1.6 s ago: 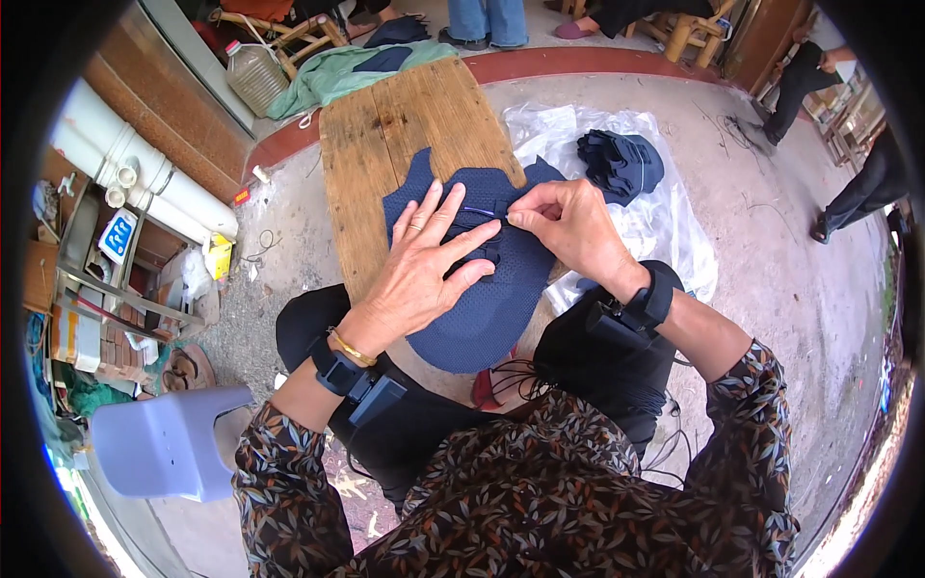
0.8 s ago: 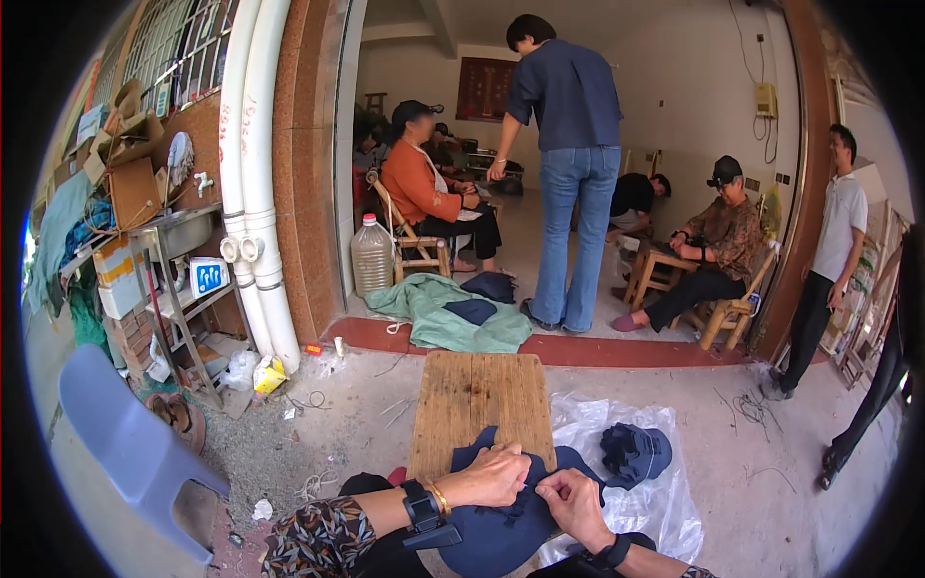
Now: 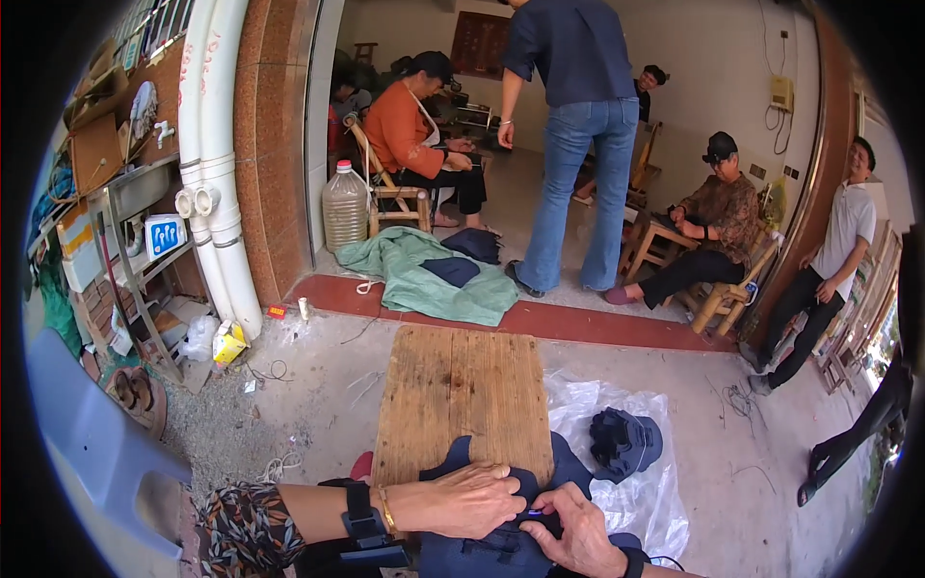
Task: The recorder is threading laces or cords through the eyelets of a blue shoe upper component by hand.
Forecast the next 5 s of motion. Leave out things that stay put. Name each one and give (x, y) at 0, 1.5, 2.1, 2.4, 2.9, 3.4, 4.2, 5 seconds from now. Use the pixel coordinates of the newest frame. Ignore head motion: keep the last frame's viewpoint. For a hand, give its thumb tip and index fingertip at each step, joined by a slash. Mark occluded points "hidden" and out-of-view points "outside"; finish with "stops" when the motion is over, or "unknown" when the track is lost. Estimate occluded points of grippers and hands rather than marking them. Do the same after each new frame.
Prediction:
blue shoe upper with black lacing: (488, 538) (485, 535) (489, 523) (490, 497) (497, 522) (505, 554) (505, 554) (489, 547)
purple lacing needle: (533, 512) (493, 513) (495, 492) (500, 535) hidden hidden hidden (543, 490)
left hand: (508, 515)/(494, 510) (472, 521)/(457, 513) (475, 507)/(472, 505) (483, 554)/(478, 549) outside outside outside (488, 505)/(484, 499)
right hand: (524, 523)/(538, 504) (513, 530)/(524, 510) (517, 521)/(526, 504) (515, 507)/(525, 492) outside outside outside (531, 518)/(529, 506)

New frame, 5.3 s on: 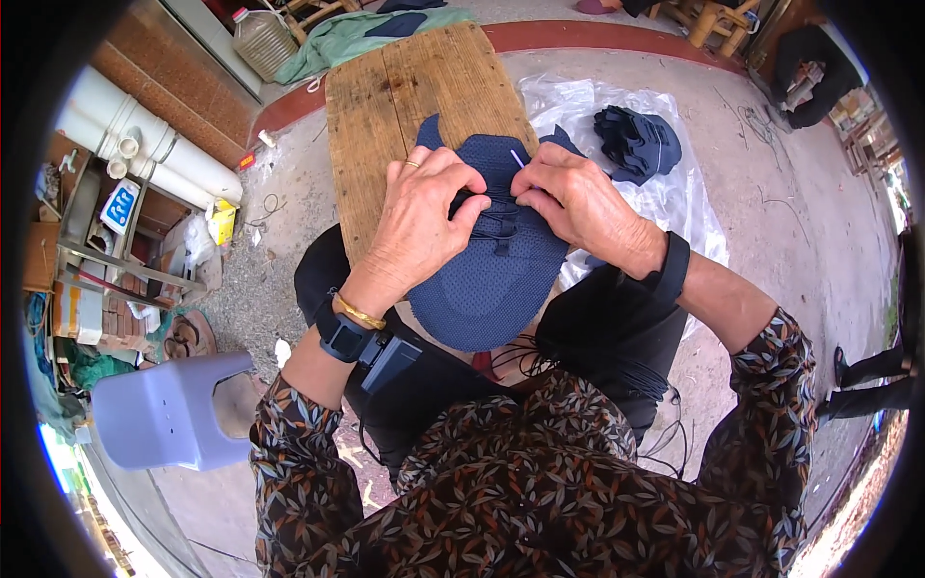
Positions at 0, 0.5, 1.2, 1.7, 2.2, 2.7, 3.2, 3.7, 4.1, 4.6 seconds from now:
purple lacing needle: (517, 160) (533, 153) (551, 179) (553, 177) (550, 174) (557, 175) (560, 177) (560, 184) (560, 179) (542, 192)
left hand: (487, 208)/(471, 195) (487, 202)/(470, 188) (456, 174)/(454, 166) (448, 198)/(445, 192) (445, 200)/(440, 189) (450, 205)/(443, 195) (445, 210)/(440, 200) (445, 216)/(443, 210) (448, 236)/(433, 214) (466, 251)/(430, 233)
right hand: (526, 201)/(523, 190) (534, 188)/(534, 181) (522, 191)/(537, 184) (524, 195)/(537, 188) (522, 190)/(535, 184) (533, 184)/(540, 179) (537, 189)/(540, 185) (538, 192)/(543, 189) (540, 189)/(543, 187) (531, 218)/(530, 202)

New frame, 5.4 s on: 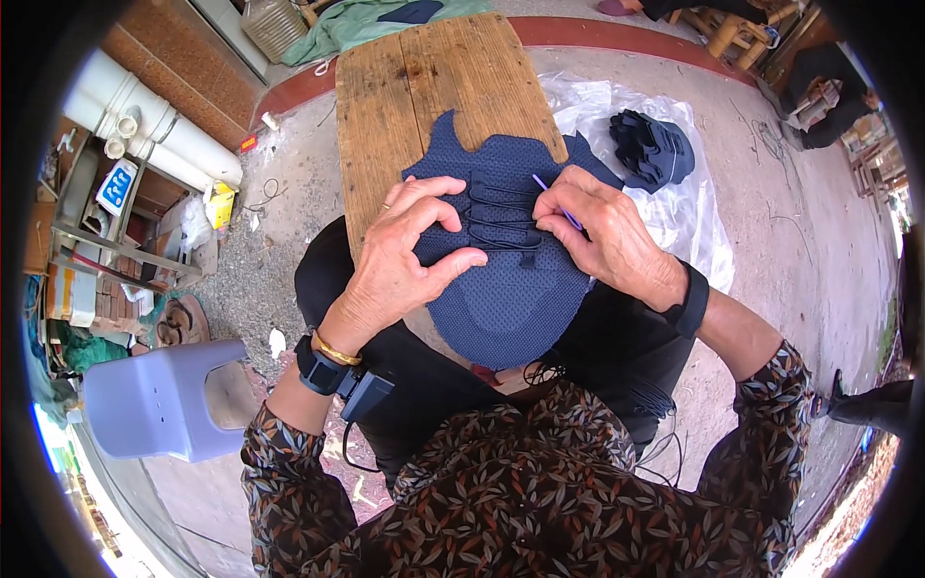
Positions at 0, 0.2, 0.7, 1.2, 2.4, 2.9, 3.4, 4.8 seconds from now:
blue shoe upper with black lacing: (502, 249) (505, 250) (482, 251) (504, 251) (515, 249) (519, 251) (515, 257) (558, 284)
purple lacing needle: (558, 205) (566, 201) (541, 215) (567, 205) (565, 210) (561, 212) (563, 212) hidden
left hand: (479, 261)/(448, 234) (477, 257)/(449, 232) (478, 259)/(448, 229) (468, 245)/(462, 232) (470, 257)/(463, 244) (463, 258)/(454, 250) (473, 269)/(463, 243) (490, 200)/(473, 181)
right hand: (547, 225)/(550, 216) (551, 227)/(554, 216) (551, 257)/(553, 244) (555, 239)/(556, 222) (555, 241)/(556, 225) (549, 240)/(552, 225) (549, 243)/(552, 227) (510, 240)/(542, 191)

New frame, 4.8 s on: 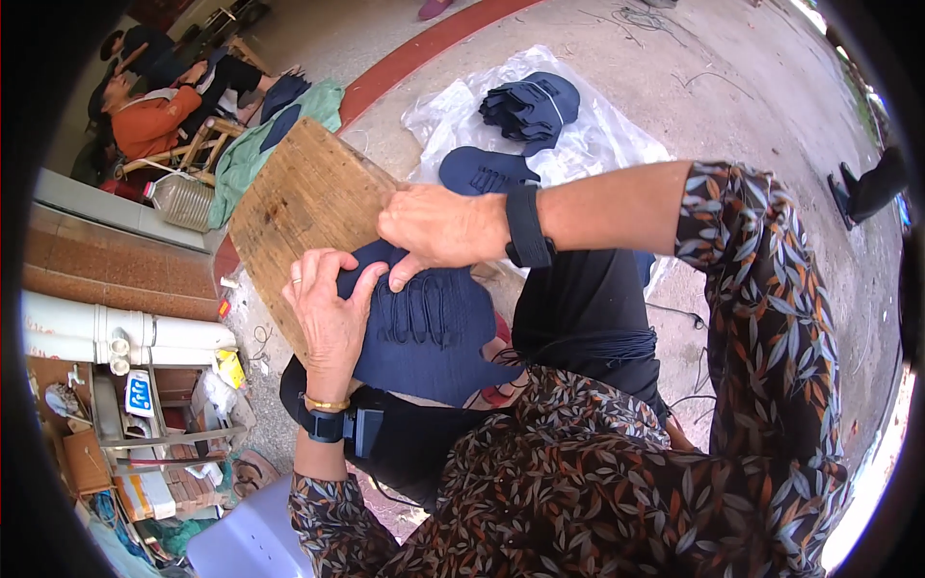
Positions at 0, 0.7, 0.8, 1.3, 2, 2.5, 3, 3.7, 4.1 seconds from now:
blue shoe upper with black lacing: (419, 321) (496, 161) (500, 169) (509, 167) (477, 151) (475, 182) (482, 185) stops
left hand: (377, 272)/(353, 268) (341, 300)/(324, 294) (342, 302)/(324, 295) (326, 301)/(309, 294) (341, 310)/(317, 306) (338, 315)/(313, 313) (323, 314)/(304, 304) (321, 297)/(308, 288) (332, 291)/(319, 283)
right hand: (408, 292)/(412, 237) (480, 141)/(485, 135) (516, 154)/(517, 150) (640, 207)/(631, 200) (493, 136)/(509, 143) (496, 181)/(518, 172) (509, 197)/(524, 197) (622, 243)/(638, 249) (636, 224)/(643, 230)

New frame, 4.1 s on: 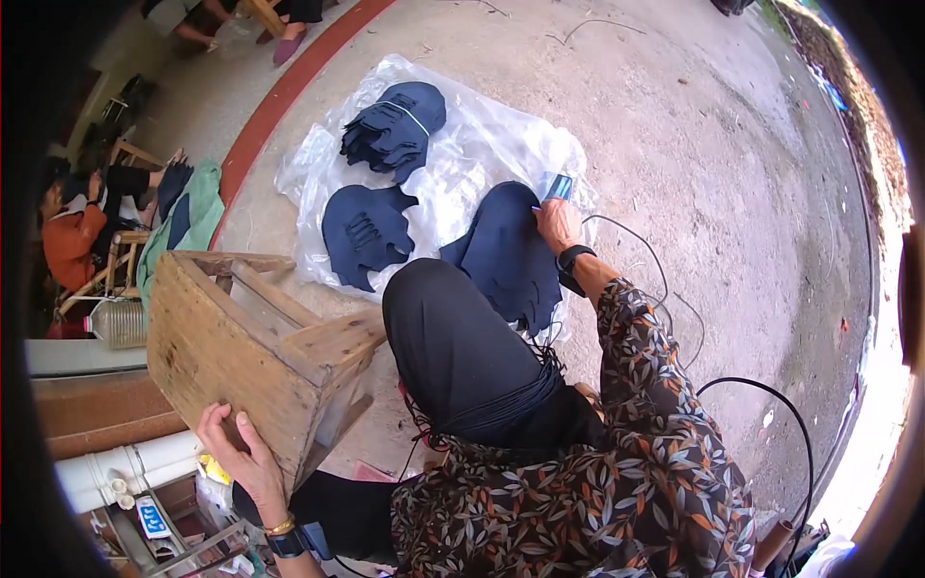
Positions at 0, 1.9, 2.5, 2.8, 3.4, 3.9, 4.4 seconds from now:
blue shoe upper without lacing: (509, 253) (227, 372) (241, 364) (235, 372) (218, 393) stops
left hand: (238, 415)/(227, 410) (239, 389)/(216, 365) (238, 394)/(217, 368) (233, 400)/(212, 374) (316, 474)/(317, 448) (199, 463)/(224, 473) (201, 454)/(221, 479)
right hand: (534, 212)/(545, 216) outside (358, 407)/(380, 394) (442, 399)/(454, 370) (323, 469)/(356, 458) (427, 403)/(453, 412) (569, 173)/(565, 206)

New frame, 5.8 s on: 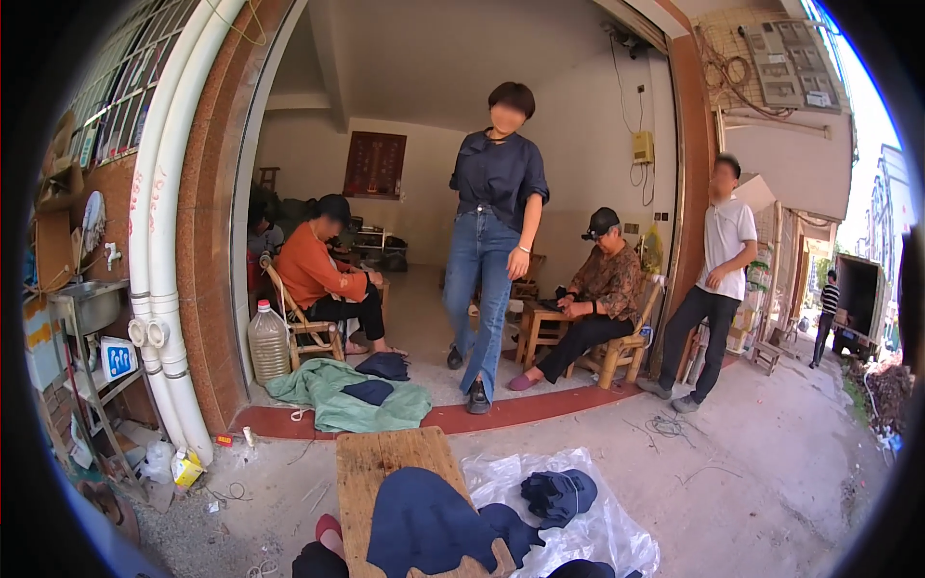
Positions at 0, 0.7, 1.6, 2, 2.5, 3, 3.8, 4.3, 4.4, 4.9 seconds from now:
purple lacing needle: hidden hidden outside (486, 568) (494, 499) (473, 493) (478, 503) (490, 504) (500, 509) (477, 534)
black lace cord: hidden hidden outside outside (458, 573) (456, 569) (454, 560) (471, 553) (480, 570) hidden
right hand: outside outside outside (483, 560)/(459, 571) (503, 481)/(483, 478) (495, 487)/(476, 476) (494, 505)/(480, 492) (502, 512)/(490, 501) (508, 513)/(494, 506) (498, 517)/(479, 527)

